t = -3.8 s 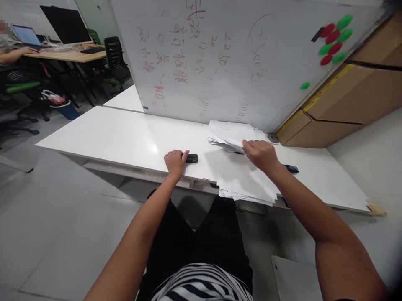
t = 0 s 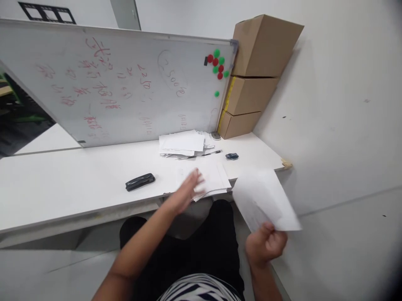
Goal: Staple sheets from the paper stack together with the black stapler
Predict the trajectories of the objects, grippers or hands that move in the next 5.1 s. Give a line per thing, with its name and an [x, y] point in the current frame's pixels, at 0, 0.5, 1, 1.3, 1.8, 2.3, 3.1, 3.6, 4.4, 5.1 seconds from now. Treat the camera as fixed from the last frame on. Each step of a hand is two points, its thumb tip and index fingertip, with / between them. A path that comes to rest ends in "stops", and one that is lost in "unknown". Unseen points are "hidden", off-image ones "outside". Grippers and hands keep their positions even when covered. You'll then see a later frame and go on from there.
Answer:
bunch of white paper sheets: [265, 201] [177, 208] [176, 169] [177, 175] [170, 176] [170, 187] [174, 200] [192, 188] [177, 194] [170, 195]
left hand: [192, 166]/[199, 165] [175, 214]/[177, 208] [163, 180]/[155, 170] [159, 182]/[157, 177] [151, 182]/[151, 176] [155, 194]/[152, 185] [155, 204]/[160, 203] [145, 182]/[144, 177] [146, 187]/[146, 183] [147, 189]/[147, 183]
right hand: [258, 225]/[261, 216] [192, 229]/[196, 210] [191, 181]/[194, 172] [189, 181]/[191, 173] [186, 181]/[193, 165] [187, 191]/[195, 179] [193, 199]/[188, 194] [207, 197]/[206, 195] [191, 194]/[190, 196] [183, 194]/[181, 194]

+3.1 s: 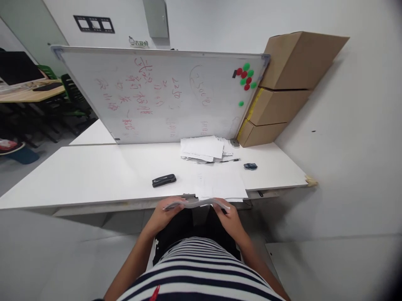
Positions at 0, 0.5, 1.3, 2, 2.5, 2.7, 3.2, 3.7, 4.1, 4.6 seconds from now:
black stapler: [164, 180] [166, 180] [168, 183] [169, 184] [166, 184] [166, 183] [168, 184] [170, 181] stops
bunch of white paper sheets: [197, 203] [210, 194] [196, 196] [191, 196] [190, 201] [191, 201] [190, 199] [206, 195] [217, 198] [220, 184]
left hand: [182, 205]/[185, 204] [169, 182]/[168, 177] [170, 187]/[170, 183] [171, 188]/[171, 183] [184, 172]/[180, 169] [185, 174]/[179, 168] [173, 181]/[172, 178] [172, 176]/[170, 180] stops
right hand: [214, 205]/[210, 200] [226, 205]/[224, 203] [210, 200]/[208, 200] [203, 198]/[201, 198] [201, 205]/[199, 205] [202, 205]/[199, 205] [202, 204]/[200, 203] [220, 201]/[219, 200] [226, 201]/[226, 201] [237, 183]/[238, 182]

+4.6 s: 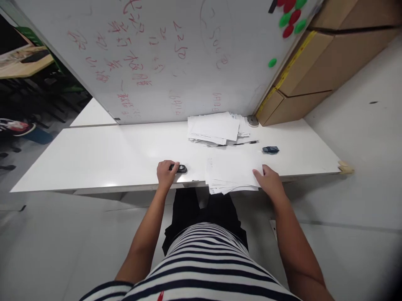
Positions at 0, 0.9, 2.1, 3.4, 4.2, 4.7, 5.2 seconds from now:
black stapler: [178, 168] [176, 167] [175, 169] [171, 172] [171, 172] [171, 172] [175, 168]
bunch of white paper sheets: hidden hidden [211, 127] [208, 160] [208, 164] [202, 157] [224, 178]
left hand: [177, 163]/[176, 166] [176, 163]/[175, 167] [176, 163]/[175, 167] [200, 167]/[198, 162] [205, 168]/[203, 163] [202, 170]/[199, 164] [176, 172]/[173, 163]
right hand: [253, 170]/[254, 168] [247, 177]/[251, 172] [216, 134]/[216, 133] [227, 171]/[220, 167] [218, 170]/[227, 157] [213, 185]/[213, 182] [238, 193]/[234, 190]

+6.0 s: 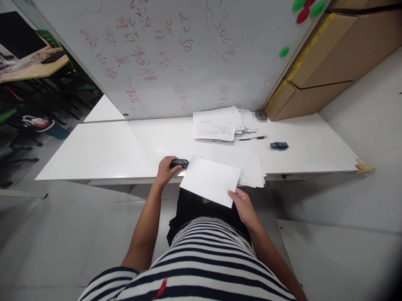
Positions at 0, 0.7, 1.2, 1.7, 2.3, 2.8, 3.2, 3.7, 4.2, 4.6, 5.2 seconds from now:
bunch of white paper sheets: [210, 180] [208, 181] [202, 183] [202, 186] [203, 186] [227, 175] [224, 179] [236, 170] [227, 169] stops
left hand: [180, 166]/[179, 159] [180, 166]/[179, 160] [179, 152]/[182, 153] [193, 154]/[189, 151] [173, 153]/[177, 157] stops
right hand: [228, 190]/[223, 186] [223, 190]/[219, 186] [219, 190]/[214, 188] [216, 194]/[215, 198] [222, 195]/[218, 190] [248, 187]/[243, 185] [245, 188]/[242, 185] [260, 175]/[264, 175] [228, 148]/[229, 139] [214, 138]/[213, 132] [221, 132]/[220, 133]

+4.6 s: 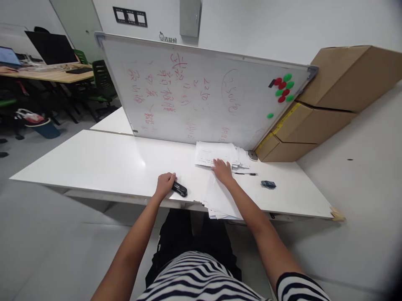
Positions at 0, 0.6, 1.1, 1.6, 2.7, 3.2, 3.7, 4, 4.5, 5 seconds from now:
bunch of sheets with printed form: [214, 154] [216, 154] [223, 173] [222, 181] [221, 181] [220, 188] [221, 188] [249, 240] [234, 209] [219, 208]
left hand: [175, 174]/[177, 181] [175, 173]/[177, 181] [175, 173]/[176, 180] [202, 169]/[207, 169] [213, 178]/[212, 175] [217, 188]/[215, 185] [216, 193]/[213, 186] [230, 227]/[235, 225] [187, 195]/[188, 182] [187, 194]/[185, 186]
right hand: [215, 167]/[214, 161] [223, 163]/[221, 163] [241, 175]/[238, 176] [241, 187]/[236, 186] [231, 186]/[229, 182] [223, 193]/[222, 189] [245, 199]/[231, 193] [231, 218]/[217, 231] [252, 215]/[247, 214] [236, 216]/[230, 214]

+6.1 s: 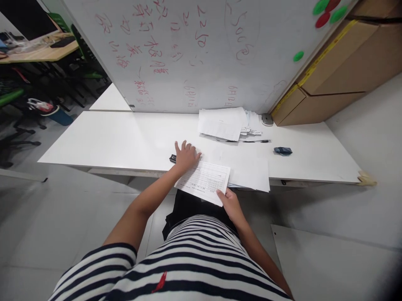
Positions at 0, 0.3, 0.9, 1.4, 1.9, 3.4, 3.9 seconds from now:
bunch of sheets with printed form: [203, 181] [203, 182] [228, 172] [222, 177] [245, 165] [234, 169] [234, 169]
left hand: [201, 154]/[198, 152] [186, 146]/[189, 146] [176, 150]/[179, 155] stops
right hand: [218, 190]/[214, 186] [217, 190]/[213, 187] [245, 191]/[240, 187] [241, 189]/[237, 185] [263, 174]/[263, 172] [228, 131]/[227, 130] [224, 129]/[226, 128]

